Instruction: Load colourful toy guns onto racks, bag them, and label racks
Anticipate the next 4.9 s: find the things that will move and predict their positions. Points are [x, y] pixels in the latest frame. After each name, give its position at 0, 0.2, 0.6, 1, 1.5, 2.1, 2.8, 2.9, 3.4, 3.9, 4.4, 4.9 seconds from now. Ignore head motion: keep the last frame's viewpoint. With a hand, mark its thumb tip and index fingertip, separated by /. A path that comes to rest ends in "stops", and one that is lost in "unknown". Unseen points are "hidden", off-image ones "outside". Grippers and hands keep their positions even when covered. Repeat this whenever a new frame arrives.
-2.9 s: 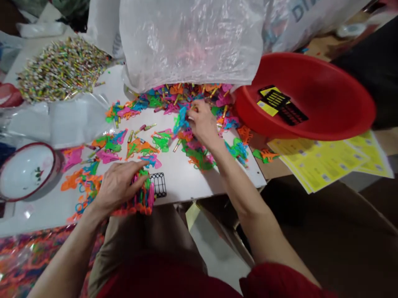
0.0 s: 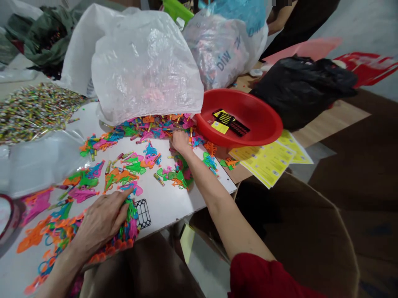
pink and blue toy gun bunch: hidden hidden hidden hidden hidden [175, 172] [156, 238] [151, 247] [144, 227] [136, 222] [138, 222] [136, 225]
right hand: [175, 136]/[175, 135] [172, 139]/[171, 137] [166, 130]/[164, 126] [163, 125]/[160, 125] [161, 128]/[157, 122] [166, 166]/[166, 163] [147, 230]/[144, 224] [146, 235]/[143, 226] [142, 232]/[145, 228] [141, 230]/[143, 224] [144, 228]/[144, 226] [139, 230]/[141, 226]

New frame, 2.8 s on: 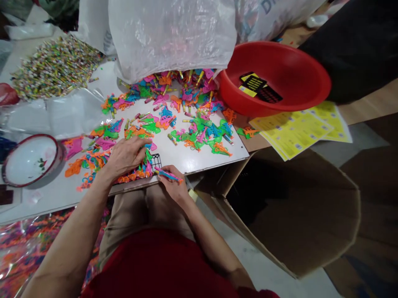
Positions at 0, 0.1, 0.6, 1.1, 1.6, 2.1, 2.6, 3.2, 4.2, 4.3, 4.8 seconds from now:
pink and blue toy gun bunch: [169, 175] [164, 180] [159, 169] [151, 165] [153, 165] [152, 166] [147, 165] [147, 165] hidden hidden hidden
blue toy gun: hidden hidden hidden hidden hidden hidden hidden [182, 110] [147, 149] [144, 149] hidden
right hand: [159, 176]/[158, 172] [158, 179]/[156, 173] [155, 178]/[158, 176] [154, 177]/[156, 174] [157, 176]/[157, 175] [153, 176]/[154, 174] [187, 106]/[183, 106] [176, 109]/[182, 94] [148, 156]/[145, 158] [148, 159]/[146, 159] [178, 92]/[175, 95]

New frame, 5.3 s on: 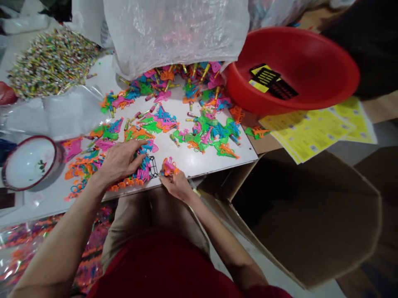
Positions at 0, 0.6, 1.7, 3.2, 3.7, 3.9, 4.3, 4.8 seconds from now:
pink toy gun bunch with orange tips: [169, 168] [151, 172] stops
pink and blue toy gun pair: hidden hidden hidden [164, 113] [164, 113] [160, 111] [164, 116] [154, 118]
left hand: [146, 153]/[148, 142] [146, 152]/[147, 141] [144, 154]/[147, 140] [146, 153]/[149, 144] [127, 112]/[132, 109] [133, 107]/[135, 109] [153, 112]/[151, 113] [150, 119]/[149, 119]
right hand: [161, 177]/[159, 174] [160, 178]/[154, 176] [151, 184]/[145, 170] [174, 126]/[172, 124] [141, 121]/[140, 115] [159, 115]/[162, 106] [165, 109]/[166, 102] [155, 121]/[155, 116]

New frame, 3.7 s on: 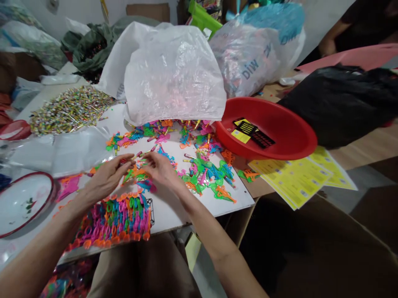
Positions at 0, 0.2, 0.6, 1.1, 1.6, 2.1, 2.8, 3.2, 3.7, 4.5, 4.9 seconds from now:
pink and blue toy gun pair: [165, 156] [159, 152] [162, 156] [153, 158] [174, 148] [296, 226] [305, 259] [267, 253] [206, 205] [154, 203] [152, 206]
left hand: [132, 161]/[135, 155] [136, 154]/[138, 153] [153, 155]/[151, 154] [149, 160]/[148, 159] [176, 147]/[163, 154] [279, 226]/[252, 214] [289, 258]/[275, 236] [255, 260]/[248, 255] [183, 226]/[196, 185] [155, 197]/[153, 178] [145, 199]/[155, 185]
right hand: [142, 164]/[141, 158] [157, 155]/[160, 147] [163, 151]/[164, 144] [154, 160]/[154, 156] [179, 139]/[179, 138] [315, 243]/[284, 223] [301, 251]/[281, 238] [263, 237]/[250, 231] [183, 206]/[181, 204] [155, 207]/[148, 203] [154, 207]/[148, 205]

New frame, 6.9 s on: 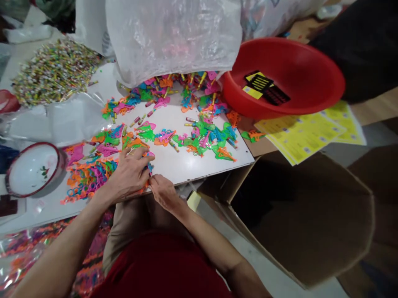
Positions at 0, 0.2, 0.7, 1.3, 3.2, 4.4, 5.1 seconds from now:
black rack loaded with colourful toy guns: [111, 179] [111, 179] [114, 178] [156, 180] [123, 164] [130, 161] [119, 164]
left hand: [148, 169]/[156, 161] [148, 169]/[156, 158] [149, 167]/[149, 158] [195, 189]/[208, 176] [108, 148]/[91, 137] [109, 140]/[106, 126] [97, 140]/[91, 127]
right hand: [149, 186]/[146, 185] [152, 187]/[149, 182] [148, 169]/[146, 169] [188, 187]/[183, 179] [122, 143]/[126, 129] [118, 128]/[113, 129] [126, 123]/[127, 116]

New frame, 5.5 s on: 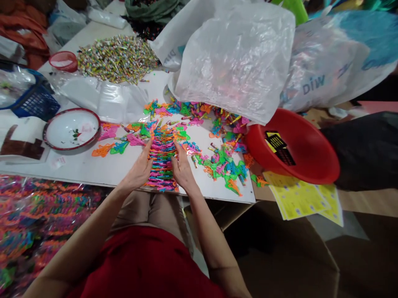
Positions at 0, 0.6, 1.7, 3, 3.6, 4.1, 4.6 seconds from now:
black rack loaded with colourful toy guns: [163, 159] [163, 158] [163, 158] [163, 158] [158, 152] [161, 153] [162, 155]
left hand: [154, 158]/[152, 140] [153, 150]/[147, 131] [150, 148]/[148, 132] [164, 188]/[166, 169] [159, 170]/[156, 148] [143, 107]/[140, 104] [138, 104]/[135, 98]
right hand: [172, 155]/[172, 141] [182, 143]/[188, 126] [185, 142]/[185, 131] [191, 156]/[186, 152] [174, 164]/[170, 160] [178, 166]/[174, 167] [178, 168]/[174, 168]

